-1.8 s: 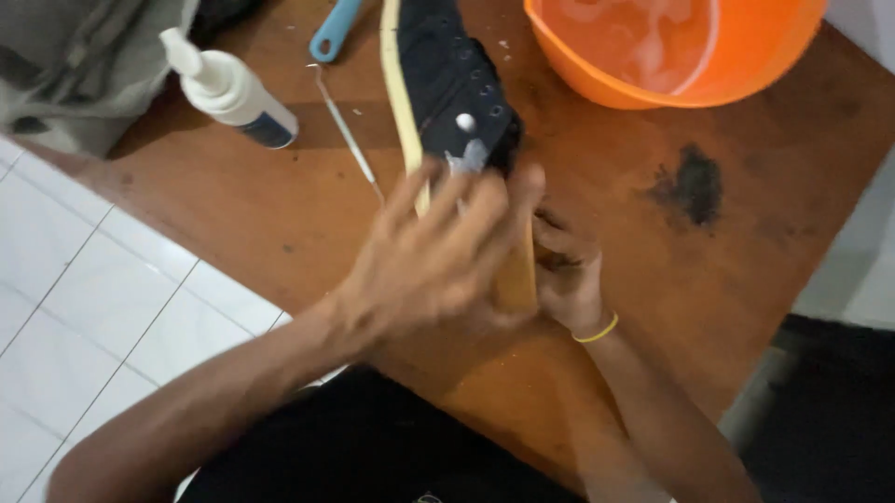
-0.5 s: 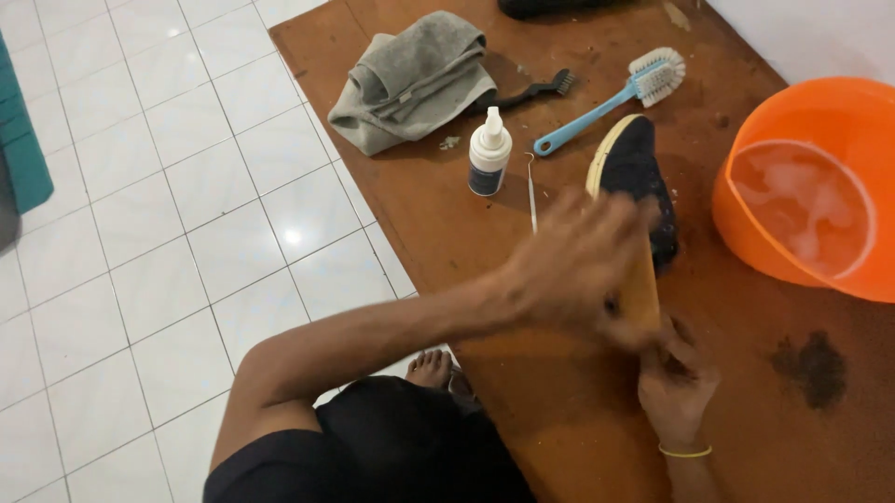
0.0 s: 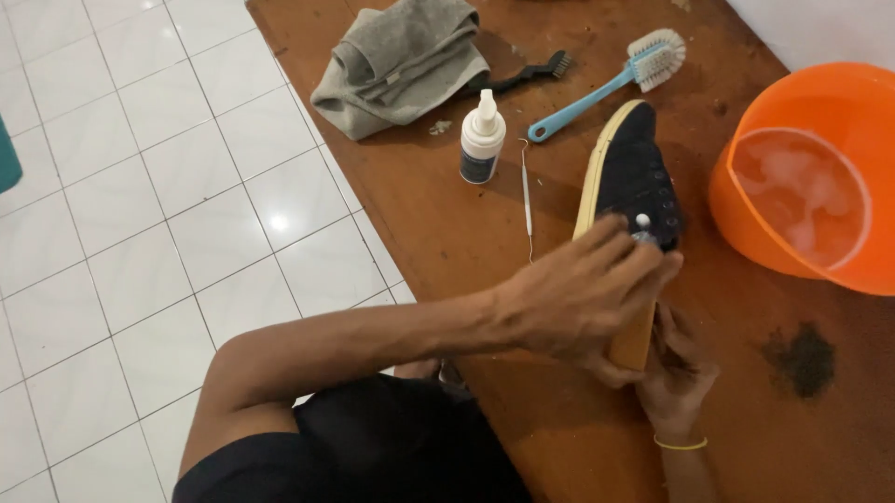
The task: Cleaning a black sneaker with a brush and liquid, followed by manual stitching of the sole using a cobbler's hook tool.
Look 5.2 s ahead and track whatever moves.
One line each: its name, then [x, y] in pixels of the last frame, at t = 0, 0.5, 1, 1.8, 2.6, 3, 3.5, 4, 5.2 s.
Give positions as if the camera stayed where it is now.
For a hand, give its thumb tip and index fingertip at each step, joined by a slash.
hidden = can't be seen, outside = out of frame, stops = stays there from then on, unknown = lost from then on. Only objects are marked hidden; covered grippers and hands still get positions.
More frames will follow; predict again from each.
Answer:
wooden block brush: [636, 314] [631, 274] [640, 316] [646, 283] [646, 285] [627, 242] [616, 224] [638, 313] [634, 275]
black sneaker with cream sole: [629, 198] [631, 189] [632, 199] [629, 177] [630, 175] [644, 184] [647, 208] [635, 193] [640, 190]
left hand: [644, 387]/[671, 255] [638, 341]/[676, 221] [640, 368]/[681, 267] [661, 334]/[681, 219] [646, 344]/[678, 219] [643, 299]/[658, 197] [630, 279]/[640, 176] [630, 367]/[670, 268] [647, 332]/[667, 251]
right hand: [636, 337]/[650, 332] [642, 324]/[645, 299] [637, 343]/[654, 310] [649, 337]/[652, 360] [650, 335]/[647, 353] [644, 319]/[650, 304] [642, 319]/[650, 293] [632, 349]/[630, 313] [645, 327]/[646, 312]

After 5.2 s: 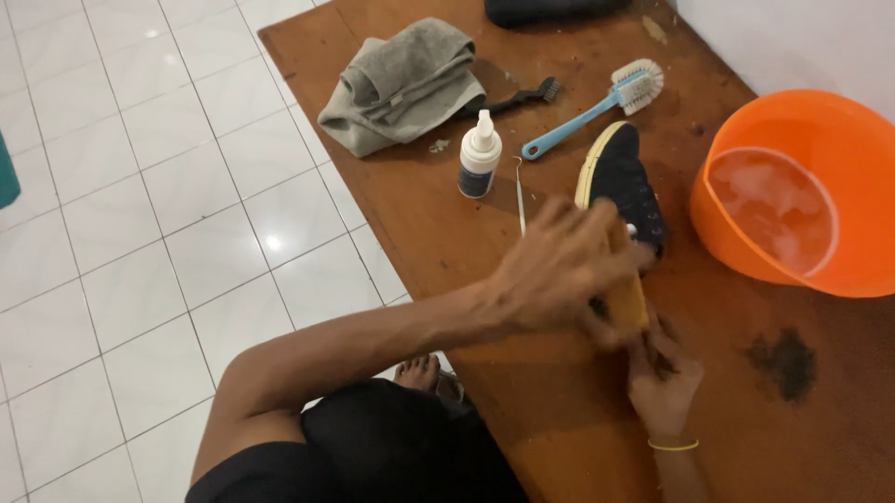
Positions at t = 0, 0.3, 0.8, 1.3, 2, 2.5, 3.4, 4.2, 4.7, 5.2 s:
wooden block brush: [621, 277] [607, 221] [610, 231] [626, 297] [618, 259] [634, 258] [615, 332] [596, 329] [596, 341] [598, 282]
black sneaker with cream sole: [625, 203] [629, 217] [631, 214] [620, 203] [633, 213] [626, 212] [626, 234] stops
left hand: [634, 329]/[649, 254] [619, 281]/[632, 196] [635, 293]/[632, 205] [620, 344]/[654, 262] [619, 297]/[653, 242] [671, 328]/[656, 237] [617, 348]/[641, 322] [597, 384]/[629, 327] [563, 384]/[638, 336] [585, 331]/[640, 272]

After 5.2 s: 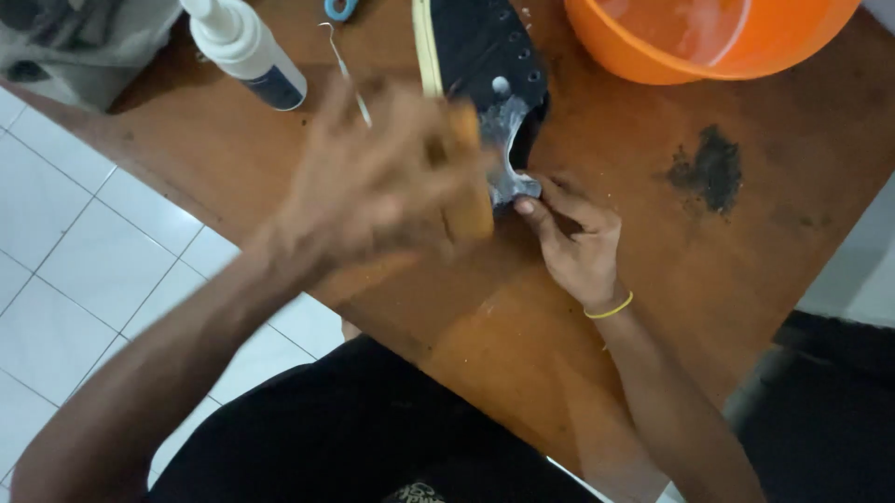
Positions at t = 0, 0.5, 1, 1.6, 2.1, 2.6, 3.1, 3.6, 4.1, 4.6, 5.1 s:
wooden block brush: [464, 172] [418, 93] [468, 202] [489, 183] [474, 129] [473, 118] [530, 174] [549, 158] [538, 89] [568, 153] [548, 102]
black sneaker with cream sole: [487, 84] [488, 88] [484, 77] [481, 71] [498, 63] [517, 99] [501, 117] [480, 95] [505, 183] [471, 88] [502, 167]
left hand: [476, 232]/[503, 145] [476, 159]/[449, 73] [485, 233]/[473, 181] [484, 231]/[525, 158] [509, 222]/[513, 94] [502, 209]/[506, 62] [540, 258]/[566, 149] [551, 231]/[594, 109] [582, 144]/[547, 23] [602, 218]/[589, 101] [581, 171]/[574, 58]
right hand: [522, 197]/[521, 181] [517, 200]/[515, 181] [521, 197]/[518, 181] [518, 204]/[514, 179] [503, 215]/[516, 182] [508, 218]/[529, 160] [531, 249]/[532, 220] [529, 255]/[528, 228] [523, 244]/[526, 212] [567, 204]/[564, 218] [531, 234]/[539, 208]

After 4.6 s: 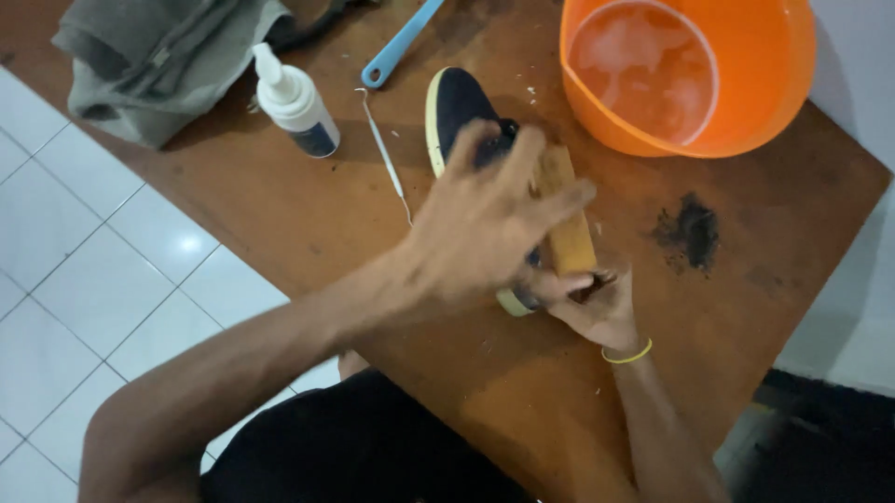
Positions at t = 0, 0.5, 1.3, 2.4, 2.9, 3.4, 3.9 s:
wooden block brush: [564, 212] [548, 170] [527, 138] [527, 223] [476, 142] [514, 224] [538, 272]
black sneaker with cream sole: [482, 154] [505, 220] [512, 218] [524, 170] [527, 187] [518, 174] [525, 175]
left hand: [592, 268]/[582, 172] [575, 228]/[569, 137] [566, 206]/[562, 123] [525, 278]/[554, 219] [523, 212]/[510, 129] [536, 270]/[531, 181] [556, 289]/[555, 225]
right hand: [562, 255]/[559, 267] [529, 281]/[537, 258] [523, 288]/[527, 255] [568, 274]/[568, 239] [561, 265]/[554, 250] [555, 269]/[545, 242] [560, 270]/[556, 255]

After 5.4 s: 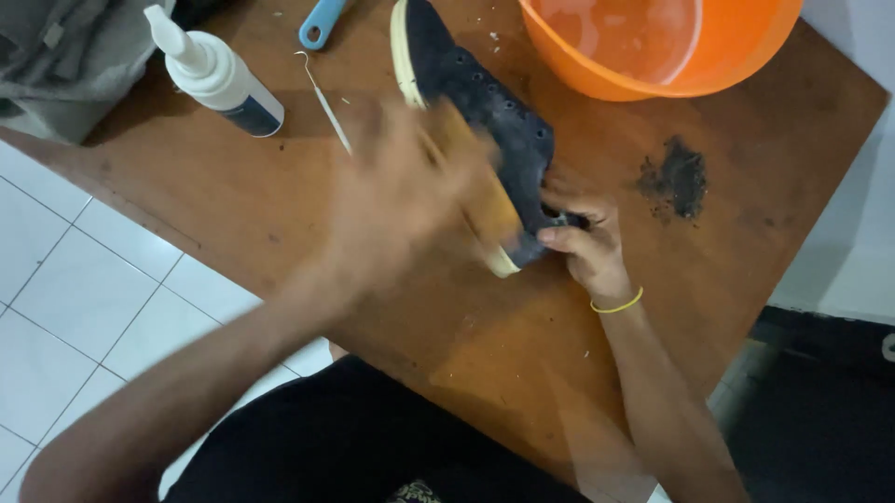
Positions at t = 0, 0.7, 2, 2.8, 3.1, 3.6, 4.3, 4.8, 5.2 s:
wooden block brush: [470, 173] [408, 67] [455, 148] [487, 119] [477, 69] [523, 102] [534, 134] [472, 47] [463, 39]
black sneaker with cream sole: [489, 133] [490, 144] [490, 136] [479, 167] [490, 165] [487, 161] [477, 141] [485, 154] [484, 152]
left hand: [501, 214]/[477, 130] [499, 141]/[431, 45] [508, 171]/[459, 96] [534, 175]/[495, 69] [533, 170]/[505, 58] [559, 167]/[538, 62] [575, 203]/[553, 93] [535, 125]/[505, 28] [520, 121]/[498, 25]
right hand: [539, 231]/[538, 218] [538, 228]/[536, 205] [528, 231]/[519, 221] [511, 243]/[521, 239] [512, 245]/[513, 230] [515, 241]/[531, 240] [511, 243]/[502, 227] [508, 239]/[512, 227] [509, 239]/[512, 229]

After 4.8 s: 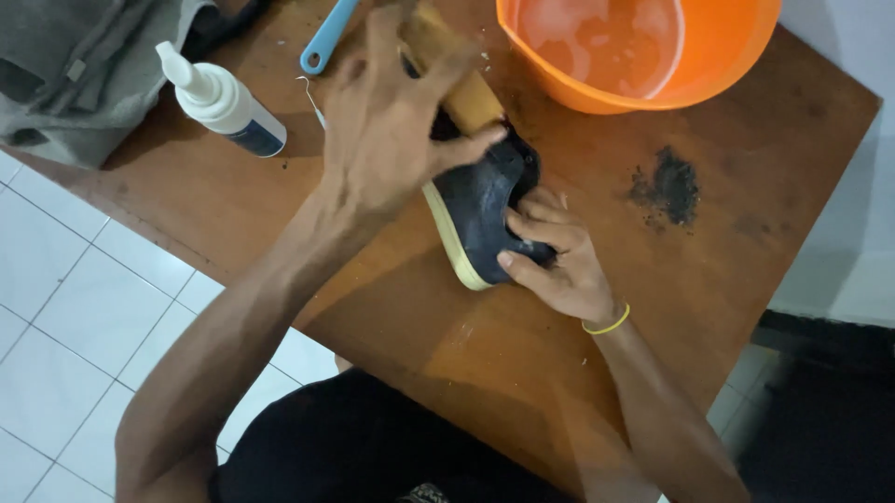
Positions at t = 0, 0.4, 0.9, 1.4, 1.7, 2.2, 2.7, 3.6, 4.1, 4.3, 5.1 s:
wooden block brush: [453, 73] [445, 65] [506, 142] [458, 64] [470, 66] [494, 142] [500, 117] [488, 179] [448, 172] [512, 276] [495, 220]
black sneaker with cream sole: [473, 170] [471, 168] [466, 166] [472, 172] [474, 174] [465, 178] [470, 165] [474, 150] [485, 154] [486, 152] [488, 140]
left hand: [515, 143]/[484, 54] [502, 139]/[476, 52] [536, 205]/[531, 112] [515, 137]/[490, 61] [530, 155]/[513, 72] [534, 192]/[515, 120] [538, 188]/[525, 110] [506, 238]/[512, 158] [480, 244]/[492, 185] [519, 329]/[548, 272] [491, 258]/[519, 190]
right hand: [497, 250]/[501, 239] [497, 251]/[501, 241] [493, 254]/[493, 245] [495, 253]/[489, 232] [497, 254]/[489, 233] [497, 253]/[493, 224] [488, 250]/[479, 223] [502, 246]/[498, 240] [519, 248]/[512, 238] [529, 248]/[518, 241] [525, 244]/[528, 246]

